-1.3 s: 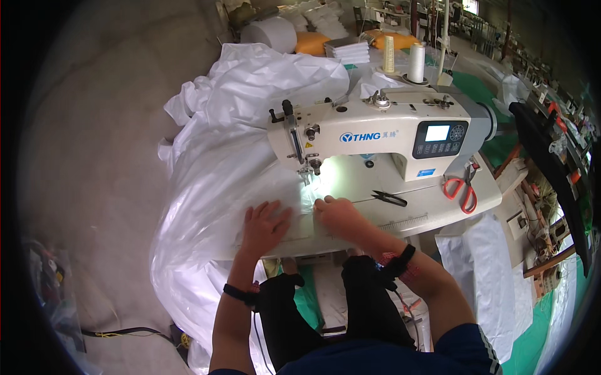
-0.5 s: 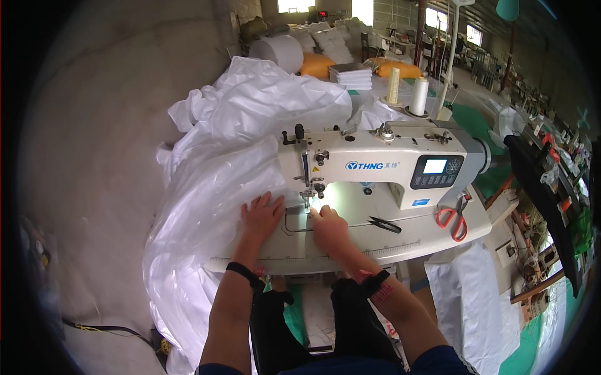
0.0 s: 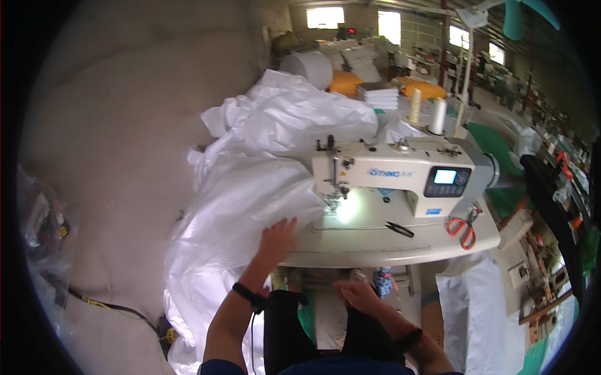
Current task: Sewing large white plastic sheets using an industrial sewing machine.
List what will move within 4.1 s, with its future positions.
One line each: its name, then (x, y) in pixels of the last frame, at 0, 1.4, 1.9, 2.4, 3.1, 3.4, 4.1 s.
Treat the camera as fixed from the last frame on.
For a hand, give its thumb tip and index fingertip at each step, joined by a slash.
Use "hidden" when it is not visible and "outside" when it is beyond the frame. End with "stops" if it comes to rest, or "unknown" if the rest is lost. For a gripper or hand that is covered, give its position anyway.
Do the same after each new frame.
large translucent white plastic sheet: (235, 220) (257, 270) (232, 282) (246, 282) (265, 223) (264, 219) (261, 211)
white woven plastic sheet: (471, 314) (471, 314) (471, 314) (471, 314) (471, 314) (470, 332) (479, 326)
left hand: (296, 240)/(293, 219) (175, 256)/(173, 256) (223, 242)/(214, 223) (233, 237)/(226, 222) (299, 215)/(299, 202) (305, 218)/(303, 206) (295, 215)/(294, 204)
right hand: (343, 291)/(335, 287) (340, 317)/(338, 313) (263, 314)/(266, 310) (293, 325)/(289, 326) (481, 370)/(482, 371) outside (502, 374)/(500, 372)

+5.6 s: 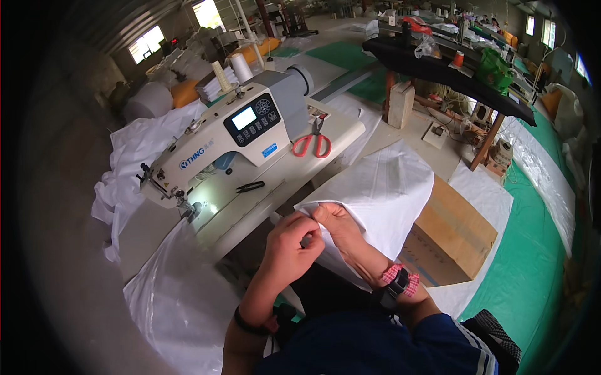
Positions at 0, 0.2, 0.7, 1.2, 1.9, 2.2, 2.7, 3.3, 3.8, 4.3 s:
white woven plastic sheet: (380, 202) (379, 202) (364, 202) (351, 210) (353, 219) (354, 218) (352, 221) (304, 221) (247, 241) (246, 304)
white woven plastic sheet: hidden hidden hidden hidden hidden hidden hidden hidden (338, 246) (447, 226)
left hand: (317, 235)/(315, 230) (312, 233)/(309, 228) (305, 245)/(303, 241) (266, 252)/(266, 251) (303, 337)/(306, 334) (277, 256)/(269, 242) (300, 249)/(293, 250) (245, 229)/(255, 243) (212, 229)/(216, 226) (145, 272)/(140, 269)
right hand: (314, 210)/(307, 219) (311, 206)/(302, 215) (297, 205)/(292, 216) (327, 202)/(319, 208) (308, 198)/(306, 204) (304, 200)/(300, 210) (298, 244)/(299, 249) (294, 264)/(291, 252) (375, 233)/(375, 231) (512, 158)/(512, 156)

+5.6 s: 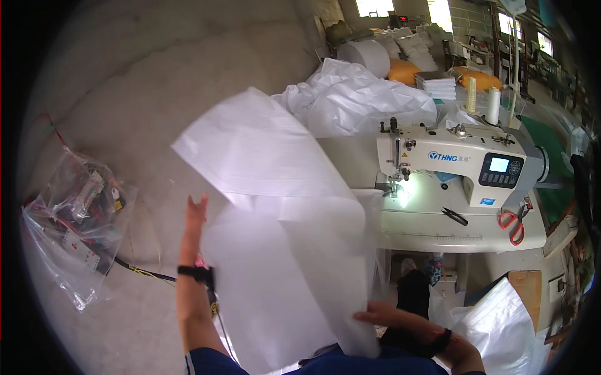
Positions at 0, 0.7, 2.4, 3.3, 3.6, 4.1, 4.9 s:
large translucent white plastic sheet: (374, 230) (374, 230) (374, 230) (374, 230) (374, 230) (390, 251) (384, 237)
white woven plastic sheet: (282, 234) (275, 240) (235, 206) (275, 241) (282, 254) (288, 258) (286, 248)
white woven plastic sheet: (493, 328) (494, 345) (482, 345) (500, 307) stops
left hand: (206, 195)/(194, 194) (233, 296)/(234, 296) (253, 220)/(252, 212) (337, 243)/(331, 239) (365, 238)/(363, 225) (362, 212)/(360, 196) (369, 202)/(369, 199)
right hand: (353, 316)/(354, 310) (469, 345)/(475, 329) (524, 326)/(528, 329) (351, 313)/(360, 289) (314, 285)/(312, 283) (360, 271)/(358, 277) (358, 272)/(364, 273)

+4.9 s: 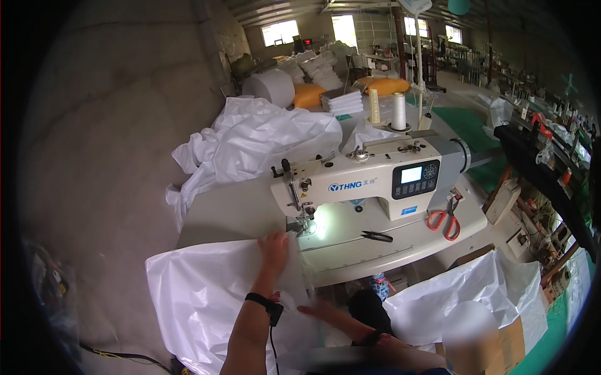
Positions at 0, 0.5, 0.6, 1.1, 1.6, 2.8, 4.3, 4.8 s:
large translucent white plastic sheet: (302, 277) (305, 270) (309, 274) (309, 278) (314, 292) (312, 292) (317, 297) (312, 292)
white woven plastic sheet: (221, 305) (225, 305) (227, 305) (228, 301) (231, 308) (236, 310) (238, 299) (236, 296)
left hand: (286, 241)/(285, 238) (289, 246)/(286, 239) (289, 244)/(287, 238) (289, 240)/(288, 235) (295, 239)/(292, 235) (303, 230)/(303, 236) (308, 246)/(309, 236) (306, 242)/(308, 232)
right hand: (296, 310)/(303, 308) (314, 317)/(312, 309) (309, 333)/(298, 316) (328, 329)/(320, 313) (302, 243)/(304, 243) (306, 256)/(310, 248) (310, 257)/(311, 250) (308, 258)/(311, 243)

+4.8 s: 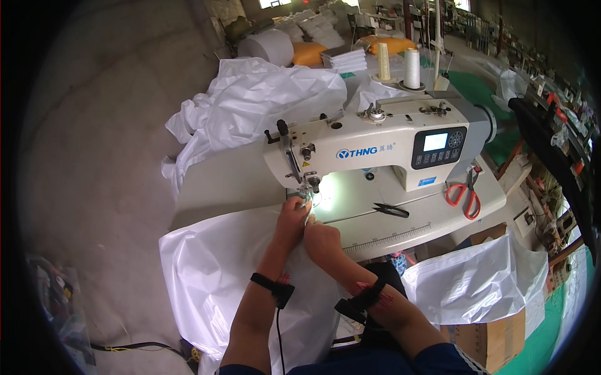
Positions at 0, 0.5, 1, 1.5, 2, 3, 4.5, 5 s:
large translucent white plastic sheet: (319, 286) (321, 293) (323, 279) (325, 289) (319, 283) hidden (316, 308) hidden
white woven plastic sheet: (235, 281) (234, 282) (239, 280) (243, 283) (236, 278) (219, 255) (229, 303) (233, 290)
left hand: (310, 216)/(312, 204) (311, 217)/(311, 211) (315, 214)/(313, 209) (317, 222)/(315, 215) (311, 213)/(311, 206) (250, 221)/(247, 205) (295, 328)/(279, 317) (253, 325)/(253, 322)
right hand: (313, 234)/(316, 217) (318, 252)/(318, 244) (323, 181)/(319, 178) (320, 176)/(318, 176) (331, 249)/(328, 245) (281, 356)/(266, 341) (323, 336)/(327, 341) (281, 342)/(287, 346)

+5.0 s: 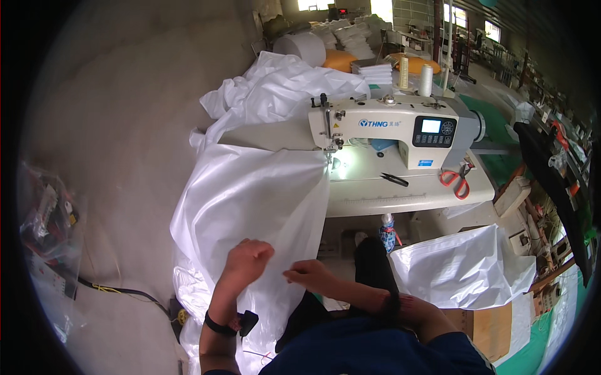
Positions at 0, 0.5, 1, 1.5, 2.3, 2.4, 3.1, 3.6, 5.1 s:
white woven plastic sheet: (258, 216) (255, 213) (250, 215) (256, 217) (257, 224) (257, 224) (256, 213) (257, 200) (245, 168)
left hand: (267, 250)/(267, 249) (271, 246)/(271, 247) (284, 265)/(287, 254) (313, 270)/(315, 270) (331, 281)/(325, 283) (335, 282)/(328, 283) (330, 259)/(324, 261) (307, 235)/(306, 232) (259, 185)/(256, 176)
right hand: (288, 273)/(291, 282) (268, 269)/(268, 273) (308, 288)/(306, 284) (320, 292)/(316, 288) (330, 197)/(336, 190) (329, 189)/(336, 180) (330, 211)/(336, 195) (331, 209)/(334, 193) (312, 313)/(308, 311)

